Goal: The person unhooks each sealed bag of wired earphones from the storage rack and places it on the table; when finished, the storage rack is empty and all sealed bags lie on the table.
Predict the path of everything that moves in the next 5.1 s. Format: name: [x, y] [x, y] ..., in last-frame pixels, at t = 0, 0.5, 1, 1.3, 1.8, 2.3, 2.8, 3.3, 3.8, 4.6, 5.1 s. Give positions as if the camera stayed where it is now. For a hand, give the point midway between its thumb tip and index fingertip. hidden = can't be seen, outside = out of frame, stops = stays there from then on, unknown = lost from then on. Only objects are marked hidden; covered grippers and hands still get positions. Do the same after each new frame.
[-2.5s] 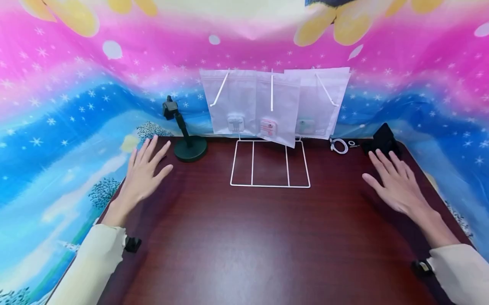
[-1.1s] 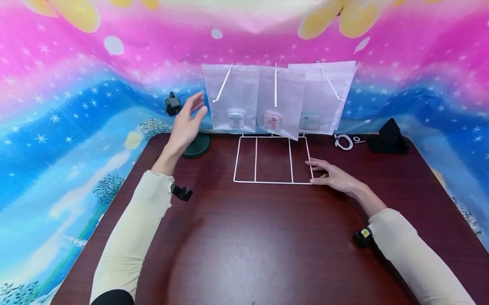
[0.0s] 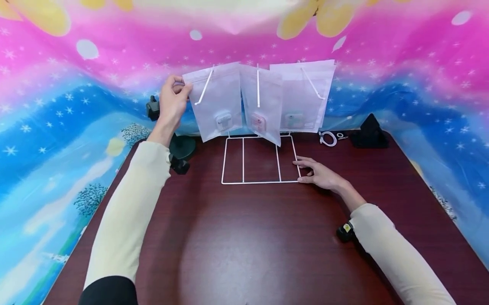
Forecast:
white sealed bag with blue earphones: [215, 101] [212, 112] [207, 127] [203, 138] [191, 143] [179, 171] [181, 183] [189, 190] [194, 194] [201, 199] [201, 199]
left hand: [187, 84] [183, 90] [173, 103] [168, 111] [155, 111] [149, 138] [152, 146] [163, 156] [172, 164] [168, 160] [174, 142]

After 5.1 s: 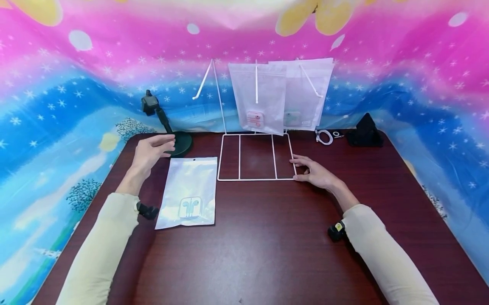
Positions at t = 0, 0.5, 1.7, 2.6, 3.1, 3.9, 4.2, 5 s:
white sealed bag with pink earphones: [259, 97] [259, 97] [259, 97] [258, 105] [259, 118] [259, 139] [250, 146] [164, 163]
left hand: [170, 138] [191, 117] [228, 83] [235, 87] [232, 95] [227, 107] [215, 115] [121, 133]

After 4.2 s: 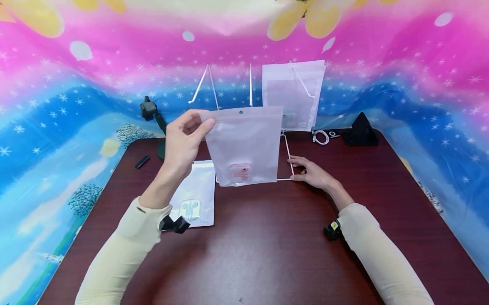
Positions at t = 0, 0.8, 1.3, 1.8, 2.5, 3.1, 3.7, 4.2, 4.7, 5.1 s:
white sealed bag with pink earphones: [244, 147] [161, 164] [114, 178] [105, 192] [120, 197] [133, 201] stops
left hand: [210, 117] [119, 137] [66, 151] [69, 159] [90, 163] [114, 167] [147, 149] [213, 153] [216, 160] [216, 162]

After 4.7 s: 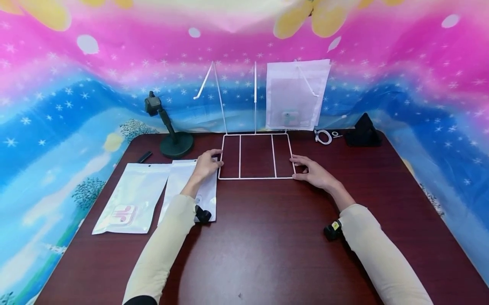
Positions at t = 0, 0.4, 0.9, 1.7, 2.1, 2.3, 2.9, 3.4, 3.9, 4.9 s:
white sealed bag with mint green earphones: [296, 95] [296, 95] [296, 95] [296, 95] [297, 98] [300, 104] [314, 129] [325, 139] [334, 165] [330, 178]
right hand: [287, 167] [287, 167] [298, 146] [321, 85] [319, 81] [322, 82] [345, 96] [362, 104] [364, 134] [345, 147]

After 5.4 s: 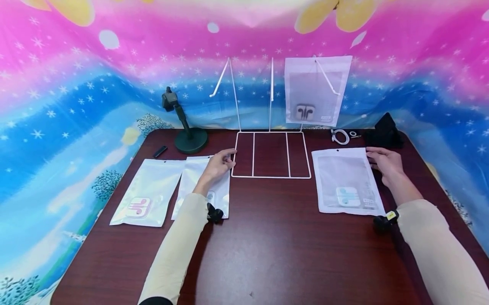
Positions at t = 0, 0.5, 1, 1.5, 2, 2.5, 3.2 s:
white sealed bag with black earphones: [316, 91] [316, 91] [316, 91] [316, 91] [318, 93] [318, 102] [330, 126]
right hand: [362, 149] [365, 143] [368, 114] [361, 77] [342, 65] [340, 70] [359, 84]

